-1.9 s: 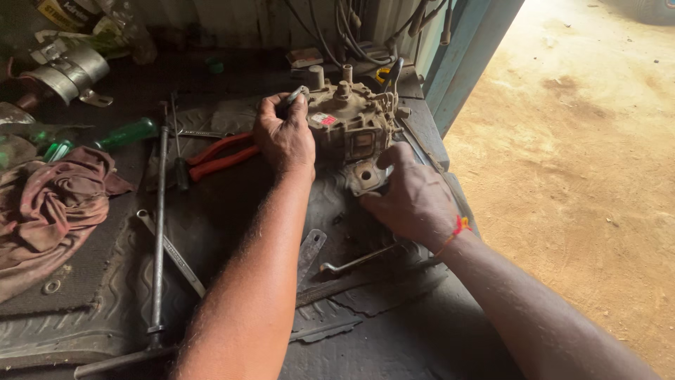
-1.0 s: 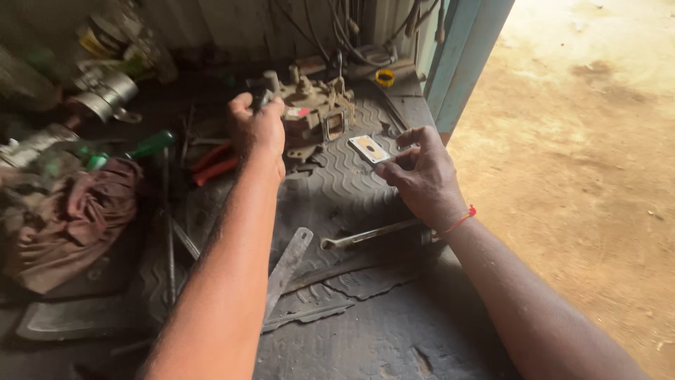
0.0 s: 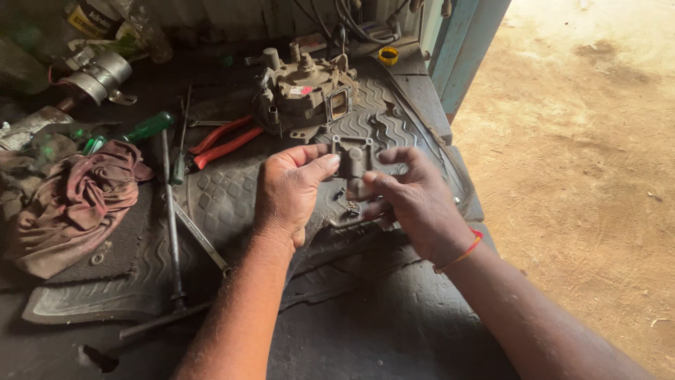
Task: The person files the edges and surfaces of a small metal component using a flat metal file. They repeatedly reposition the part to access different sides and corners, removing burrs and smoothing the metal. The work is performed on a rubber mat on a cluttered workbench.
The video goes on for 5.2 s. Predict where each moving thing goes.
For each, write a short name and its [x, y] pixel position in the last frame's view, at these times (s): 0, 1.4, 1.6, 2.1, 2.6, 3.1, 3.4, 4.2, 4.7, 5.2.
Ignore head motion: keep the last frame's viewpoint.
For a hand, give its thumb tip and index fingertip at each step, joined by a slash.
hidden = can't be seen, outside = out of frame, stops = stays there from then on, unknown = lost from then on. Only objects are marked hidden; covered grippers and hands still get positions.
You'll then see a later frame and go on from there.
small square metal cover with spout: [352, 161] [334, 172] [330, 172] [328, 171] [328, 171] [328, 171] [321, 183] [290, 183] [294, 186] [304, 189]
long flat hacksaw blade used as a file: [294, 253] [294, 253] [294, 253] [294, 253] [284, 284] [464, 127] [427, 199] [396, 214] [395, 190] [419, 225]
silver combination wrench: hidden [390, 139] [374, 157] stops
left hand: [336, 157]/[339, 152] [321, 153]/[308, 144] [316, 155]/[302, 146] [290, 197]/[275, 207] [318, 236]/[296, 244] [335, 106]/[326, 128] [339, 165]/[326, 151] [291, 167]/[273, 163] [299, 198]/[294, 169] [300, 214]/[304, 171]
right hand: [370, 173]/[380, 159] [387, 133]/[389, 129] [384, 135]/[385, 129] [385, 130]/[387, 123] [385, 121]/[387, 112] [426, 143]/[418, 130] [383, 203]/[390, 195] [365, 228]/[371, 218] [354, 209]/[361, 186] [372, 232]/[384, 210]

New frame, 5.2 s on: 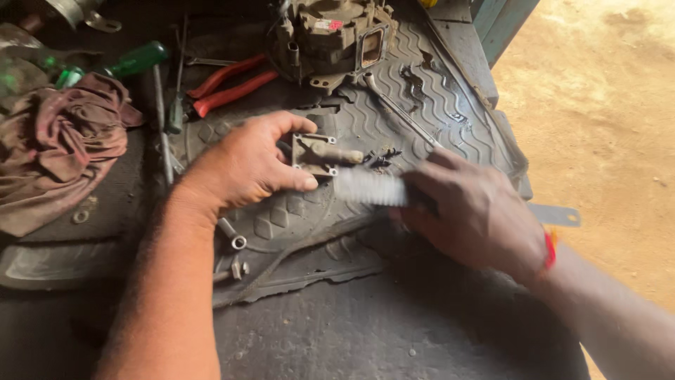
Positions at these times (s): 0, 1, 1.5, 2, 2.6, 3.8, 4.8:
small square metal cover with spout: [319, 155] [332, 166] [332, 160] [337, 158] stops
long flat hacksaw blade used as a file: [456, 203] [511, 203] [495, 208] [495, 210] [492, 204] [495, 198] [491, 197]
left hand: [314, 184]/[318, 133] [325, 182]/[316, 168] [325, 168]/[320, 157] [330, 162]/[325, 156] [322, 164]/[327, 156] [329, 151]/[313, 164] [338, 132]/[317, 153]
right hand: [396, 208]/[410, 183] [414, 189]/[398, 156] [401, 193]/[388, 168] [397, 194]/[386, 169] [395, 190]/[385, 164] [385, 192]/[377, 172] [386, 189]/[382, 165]

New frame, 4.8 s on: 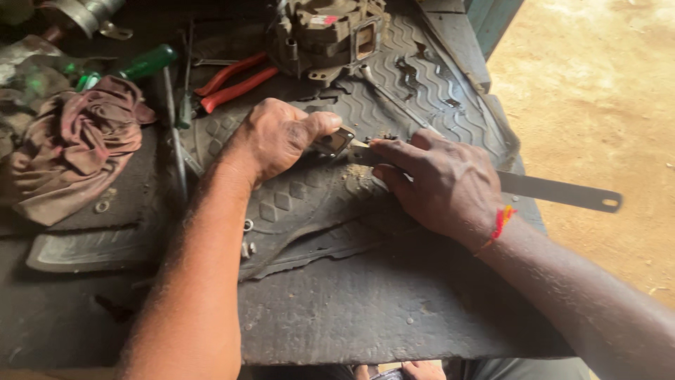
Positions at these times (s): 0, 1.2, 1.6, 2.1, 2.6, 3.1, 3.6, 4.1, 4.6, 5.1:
long flat hacksaw blade used as a file: [483, 178] [478, 186] [474, 191] [476, 183] [476, 183] [475, 182] [469, 181] [477, 185] stops
left hand: [336, 119]/[317, 142] [330, 183]/[338, 115] [331, 174]/[337, 116] [333, 173]/[335, 116] [337, 168]/[339, 115] [337, 167]/[340, 114] [332, 164]/[336, 115] [330, 149]/[338, 122] [338, 142]/[333, 131] [344, 144]/[337, 131]
right hand: [382, 172]/[378, 150] [380, 158]/[379, 140] [378, 167]/[375, 147] [375, 160]/[375, 135] [371, 162]/[370, 140] [369, 161]/[369, 138] [370, 159]/[374, 135] [377, 153]/[386, 129] stops

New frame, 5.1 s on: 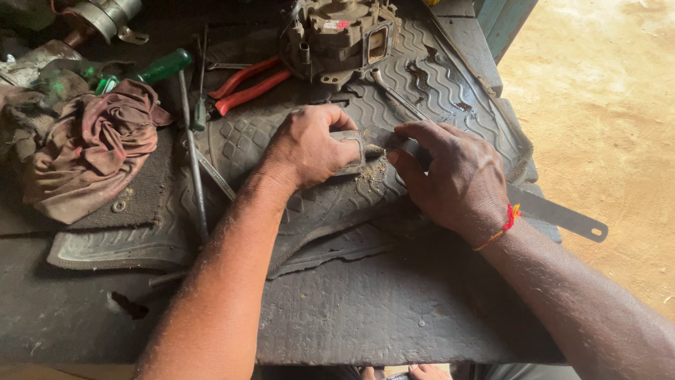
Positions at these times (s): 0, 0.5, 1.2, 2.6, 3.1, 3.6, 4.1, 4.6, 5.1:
small square metal cover with spout: [351, 152] [338, 143] [333, 143] [340, 146] [335, 142] [341, 138] [334, 149] [330, 156] [327, 153]
long flat hacksaw blade used as a file: [494, 187] [496, 186] [498, 185] [487, 202] [465, 193] [479, 186] [500, 194] [505, 193] [492, 187]
left hand: [357, 147]/[350, 135] [342, 131]/[340, 119] [345, 170]/[340, 123] [353, 176]/[356, 117] [349, 174]/[348, 114] [350, 129]/[327, 141] [347, 121]/[328, 140] [341, 130]/[325, 134] [336, 129]/[319, 138]
right hand: [390, 155]/[400, 130] [395, 156]/[398, 129] [392, 165]/[390, 142] [386, 166]/[381, 151] [368, 159]/[356, 146] [384, 152]/[379, 124] [385, 163]/[378, 145] [382, 170]/[380, 149] [372, 166]/[369, 149]

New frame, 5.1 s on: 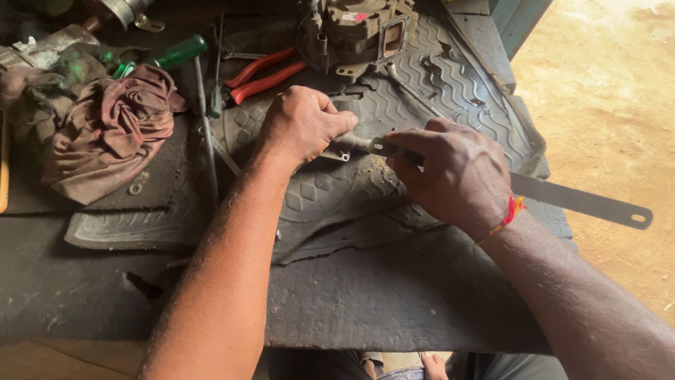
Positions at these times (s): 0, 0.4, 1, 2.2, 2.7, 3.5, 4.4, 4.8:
small square metal cover with spout: [342, 145] [341, 141] [340, 142] [347, 139] [349, 138] [350, 132] [349, 122] [346, 132]
long flat hacksaw blade used as a file: [508, 183] [510, 173] [510, 174] [499, 178] [504, 181] [503, 188] [480, 191] [444, 193]
left hand: [352, 121]/[335, 130] [349, 120]/[331, 132] [345, 121]/[332, 126] [363, 117]/[350, 116] [362, 116]/[351, 115] [364, 122]/[352, 118] [357, 142]/[348, 123] [355, 143]/[347, 123]
right hand: [389, 158]/[386, 141] [388, 158]/[383, 139] [387, 156]/[383, 137] [389, 153]/[384, 140] [395, 157]/[390, 144] [418, 145]/[402, 119] [408, 155]/[382, 114] [386, 152]/[366, 128]

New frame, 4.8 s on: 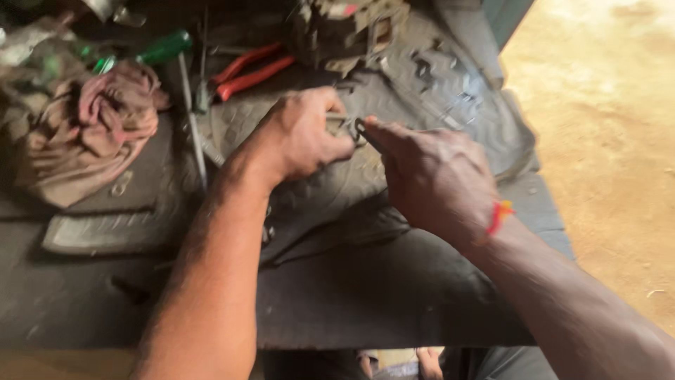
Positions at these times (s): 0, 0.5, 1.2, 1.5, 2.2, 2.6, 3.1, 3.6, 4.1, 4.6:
long flat hacksaw blade used as a file: [443, 190] [444, 185] [437, 181] [442, 187] [449, 185] [445, 190] [444, 184] [484, 173] [455, 187] [475, 178]
left hand: [349, 137]/[340, 116] [353, 140]/[344, 117] [348, 147]/[338, 120] [347, 144]/[339, 114] [354, 140]/[340, 110] [345, 133]/[333, 107] [346, 138]/[332, 114] [344, 154]/[334, 109] [346, 146]/[332, 122] [348, 149]/[335, 124]
right hand: [383, 147]/[362, 122] [394, 147]/[371, 118] [389, 144]/[364, 120] [387, 144]/[364, 118] [392, 148]/[373, 122] [385, 146]/[367, 120] [385, 137]/[369, 115] [428, 127]/[428, 80] [391, 145]/[365, 114] [400, 128]/[385, 97]

